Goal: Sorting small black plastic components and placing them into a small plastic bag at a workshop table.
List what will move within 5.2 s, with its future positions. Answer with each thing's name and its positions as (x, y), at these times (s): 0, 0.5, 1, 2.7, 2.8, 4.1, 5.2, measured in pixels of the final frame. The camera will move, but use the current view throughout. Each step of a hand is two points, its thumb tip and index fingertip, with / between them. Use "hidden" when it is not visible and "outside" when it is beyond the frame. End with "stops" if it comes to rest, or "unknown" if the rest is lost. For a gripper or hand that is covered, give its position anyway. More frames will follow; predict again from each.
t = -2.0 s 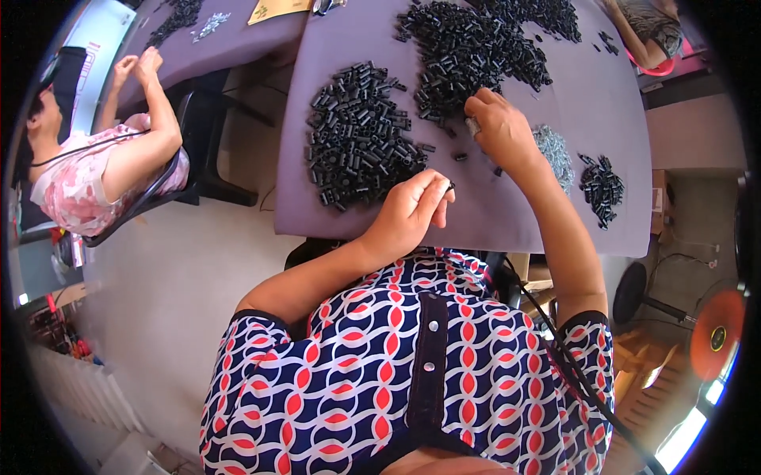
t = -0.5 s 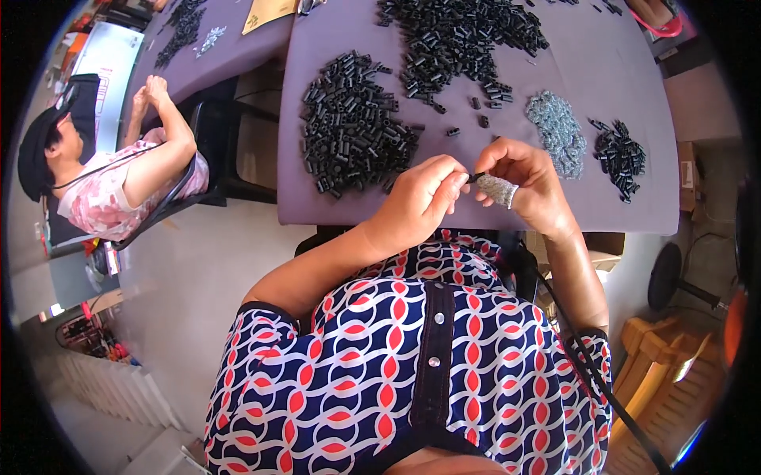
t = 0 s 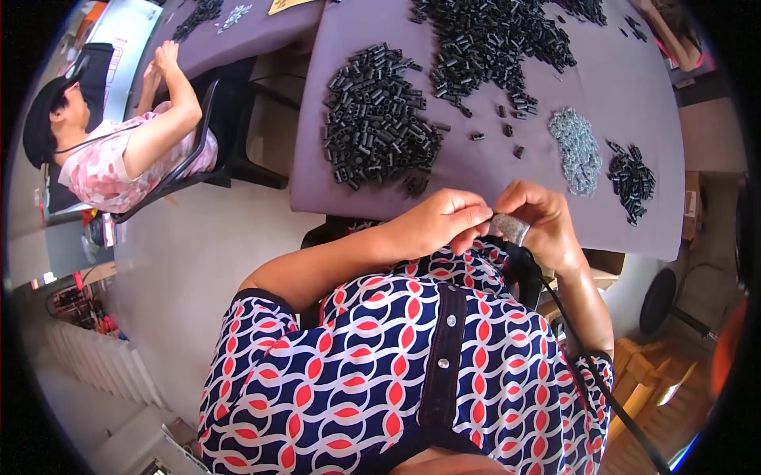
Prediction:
small black plastic barrel: (490, 217) hidden hidden (506, 212) (507, 213) (513, 195) (509, 206)
small black plastic plunger: (495, 214) hidden hidden hidden hidden (519, 193) (512, 203)
left hand: (487, 214)/(479, 234) (484, 212)/(476, 221) (486, 218)/(479, 218) (508, 196)/(499, 220) (510, 200)/(501, 226) (505, 191)/(504, 208) (498, 204)/(507, 208)
right hand: (496, 225)/(500, 217) (497, 221)/(495, 201) (505, 238)/(495, 220) (511, 222)/(517, 209) (515, 225)/(520, 212) (514, 225)/(518, 184) (489, 225)/(493, 183)

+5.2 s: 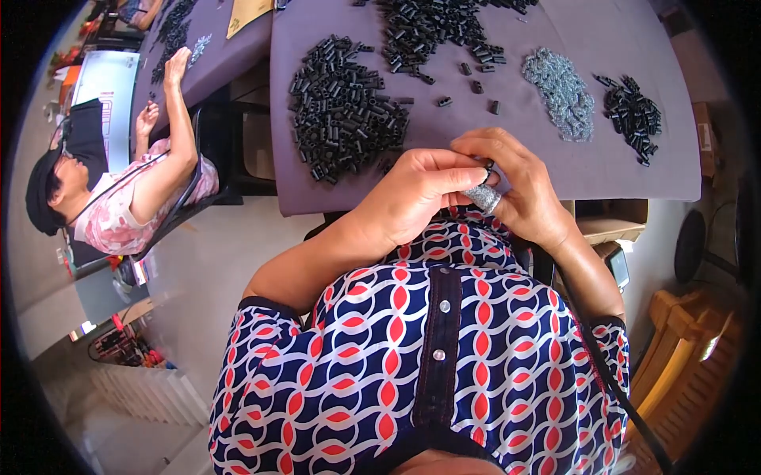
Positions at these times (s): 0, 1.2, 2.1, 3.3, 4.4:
small black plastic barrel: (489, 167) (484, 188) hidden hidden hidden
small black plastic plunger: (491, 164) (486, 186) hidden hidden hidden
small black plastic barrel: hidden hidden hidden (429, 91) (474, 170)
left hand: (474, 168)/(488, 170) (478, 192)/(496, 198) (398, 117)/(398, 109) (419, 96)/(424, 85) (467, 178)/(466, 172)
right hand: (472, 193)/(463, 147) (464, 208)/(453, 162) (637, 120)/(641, 87) (544, 148)/(518, 112) (554, 161)/(549, 127)

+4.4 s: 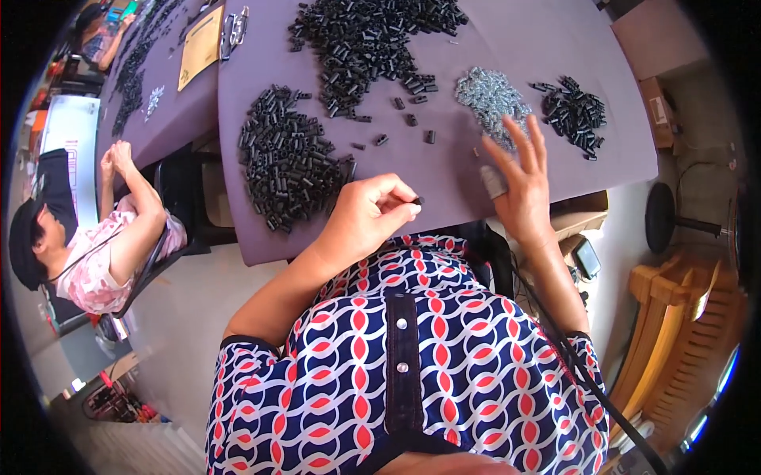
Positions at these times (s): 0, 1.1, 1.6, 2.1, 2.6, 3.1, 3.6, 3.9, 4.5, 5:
small black plastic barrel: (419, 201) (402, 184) (421, 198) (420, 207) (411, 212) (414, 212) (402, 208) (379, 204) (388, 195) (403, 199)
small silver metal spring: (477, 152) (429, 201) (426, 199) (421, 207) hidden hidden hidden hidden hidden hidden
small black plastic plunger: hidden (360, 146) (360, 146) (360, 146) (360, 146) (360, 146) (360, 146) (363, 140) (396, 192) (404, 198)
left hand: (413, 209)/(412, 205) (402, 190)/(407, 183) (409, 198)/(413, 192) (419, 218)/(423, 213) (410, 221)/(406, 209) (411, 220)/(408, 207) (400, 219)/(402, 208) (375, 216)/(381, 203) (378, 203)/(391, 196) (395, 204)/(407, 207)
right hand: (498, 176)/(488, 146) (435, 207)/(436, 198) (432, 207)/(436, 198) (431, 212)/(430, 203) (427, 218)/(419, 204) (430, 217)/(423, 204) (425, 197)/(411, 180) (387, 142)/(369, 129) (406, 198)/(398, 185) (417, 200)/(406, 189)

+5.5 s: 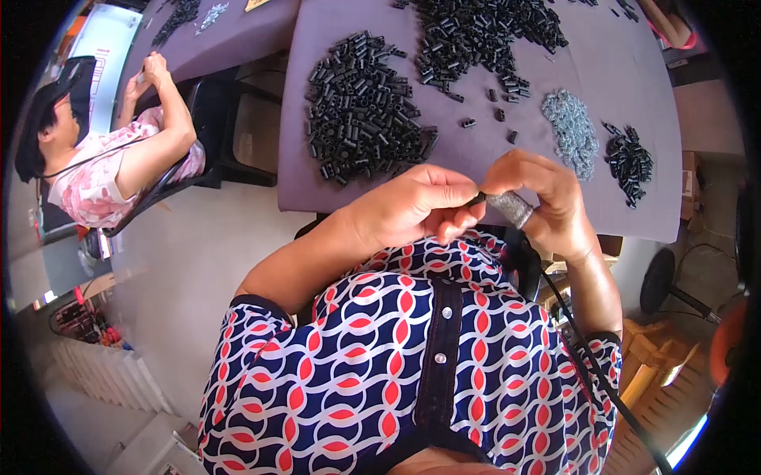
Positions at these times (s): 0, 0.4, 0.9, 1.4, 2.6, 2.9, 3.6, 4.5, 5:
small black plastic barrel: (477, 199) (475, 212) (474, 197) (480, 175) hidden hidden hidden (495, 212) (494, 226)
small black plastic plunger: (483, 195) (479, 208) (478, 197) (484, 174) hidden hidden hidden (503, 209) (504, 221)
left hand: (472, 188)/(478, 216) (470, 201)/(478, 221) (467, 204)/(468, 193) (474, 184)/(476, 171) (496, 207)/(488, 242) (499, 180)/(494, 206) (498, 183)/(503, 212) (478, 197)/(499, 204) (479, 212)/(502, 217)
right hand: (499, 203)/(491, 189) (493, 210)/(488, 199) (490, 206)/(485, 190) (492, 182)/(487, 170) (502, 232)/(508, 216) (505, 200)/(502, 195) (505, 206)/(508, 190) (471, 237)/(478, 180) (462, 251)/(477, 191)

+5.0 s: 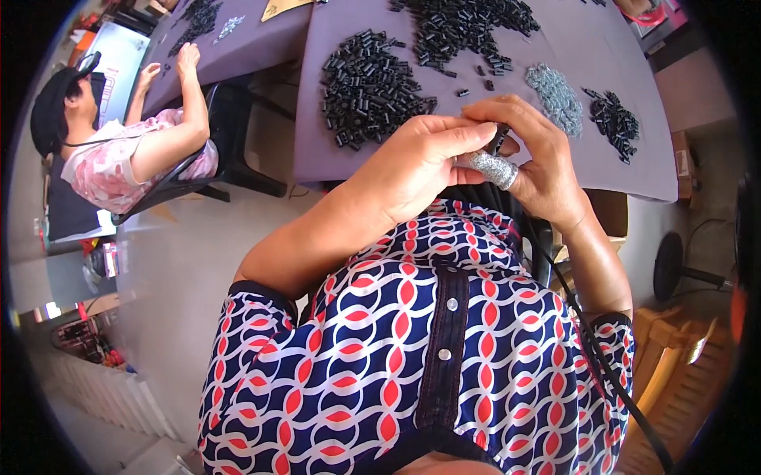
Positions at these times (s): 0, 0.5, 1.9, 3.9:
left hand: (480, 127)/(502, 135) (488, 145)/(503, 149) (410, 93)/(407, 88) (395, 96)/(389, 94)
right hand: (473, 169)/(475, 111) (480, 170)/(480, 129) (600, 127)/(594, 90) (541, 48)/(538, 38)

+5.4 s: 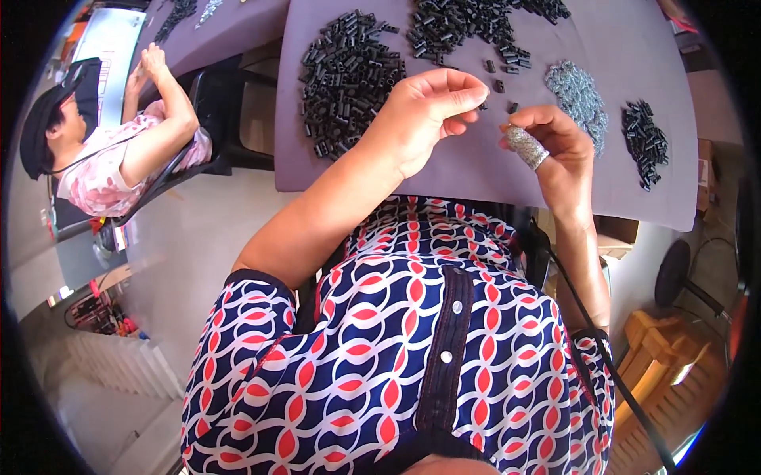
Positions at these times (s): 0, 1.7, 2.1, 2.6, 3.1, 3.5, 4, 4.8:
small black plastic barrel: (484, 106) (459, 161) (418, 132) (422, 128) (457, 140) (447, 143) (432, 137) (418, 133)
small black plastic plunger: hidden hidden (457, 82) (450, 70) (464, 138) hidden hidden hidden
left hand: (477, 92)/(481, 90) (446, 163)/(458, 161) (404, 127)/(420, 135) (413, 118)/(426, 145) (446, 138)/(458, 145) (433, 143)/(445, 144) (417, 138)/(430, 139) (404, 136)/(418, 132)
right hand: (510, 136)/(510, 121) (483, 150)/(481, 130) (473, 85)/(464, 72) (484, 88)/(459, 63) (470, 156)/(465, 131) (481, 96)/(470, 72) (501, 95)/(476, 73) (452, 60)/(433, 42)

